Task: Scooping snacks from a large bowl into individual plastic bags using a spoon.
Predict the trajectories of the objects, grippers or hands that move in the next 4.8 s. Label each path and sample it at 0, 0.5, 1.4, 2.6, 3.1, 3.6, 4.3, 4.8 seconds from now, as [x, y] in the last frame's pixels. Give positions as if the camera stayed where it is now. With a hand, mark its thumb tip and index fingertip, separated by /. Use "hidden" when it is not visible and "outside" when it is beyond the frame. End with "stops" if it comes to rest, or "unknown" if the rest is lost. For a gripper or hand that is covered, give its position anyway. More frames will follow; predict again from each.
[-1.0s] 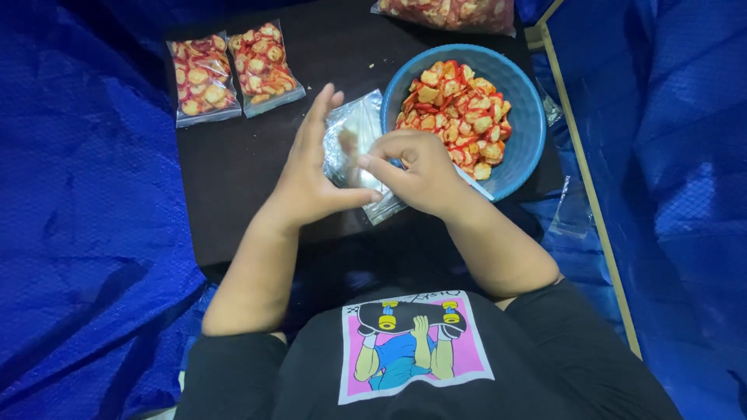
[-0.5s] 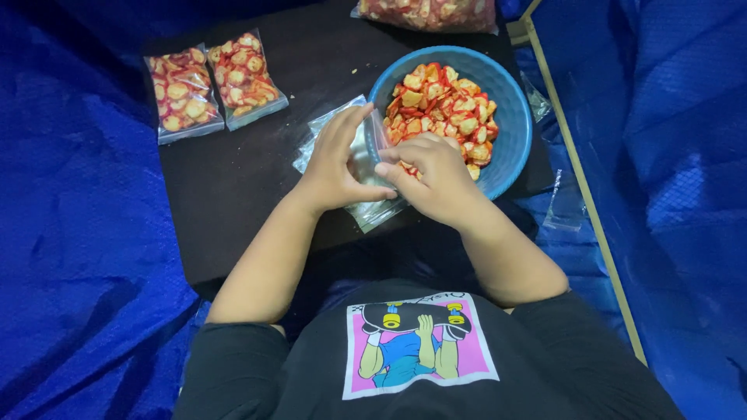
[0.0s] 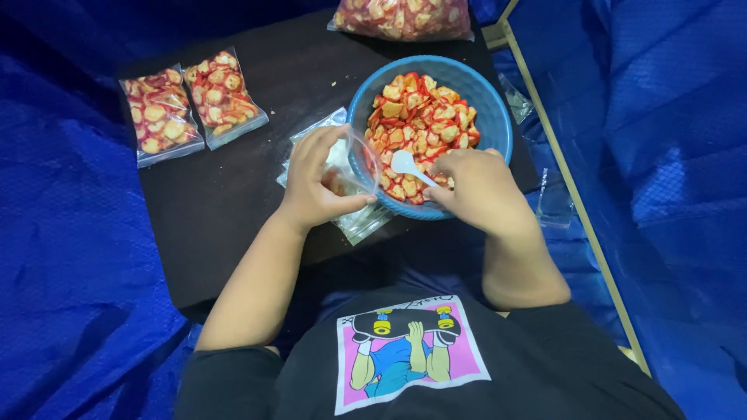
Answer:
white plastic spoon: [420, 174] [427, 153] [429, 146] [416, 151] [434, 136] [428, 140] [432, 132] [424, 144]
right hand: [430, 190]/[433, 177] [437, 158]/[437, 151] [456, 149]/[450, 152] [430, 148]/[426, 154] [465, 122]/[459, 125] [472, 132]/[462, 133] [454, 135]/[447, 135] [452, 130]/[444, 136]

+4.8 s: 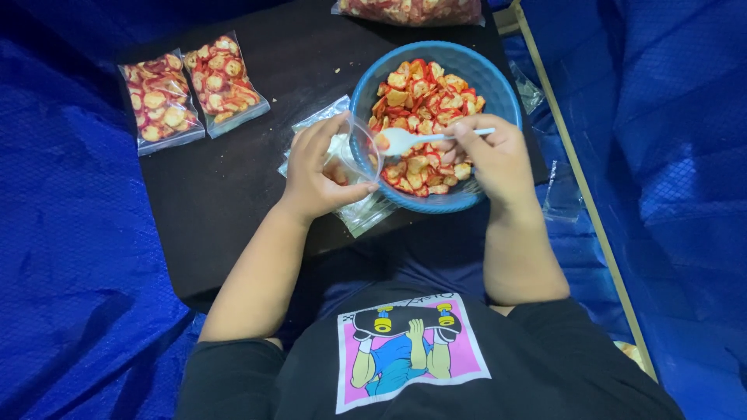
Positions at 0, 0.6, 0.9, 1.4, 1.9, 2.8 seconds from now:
white plastic spoon: [430, 138] [446, 120] [438, 135] [424, 151] [440, 131] [436, 139]
right hand: [458, 124]/[450, 130] [475, 121]/[466, 124] [455, 138]/[451, 141] [439, 146]/[434, 155] [478, 122]/[467, 127] [452, 141]/[449, 147]

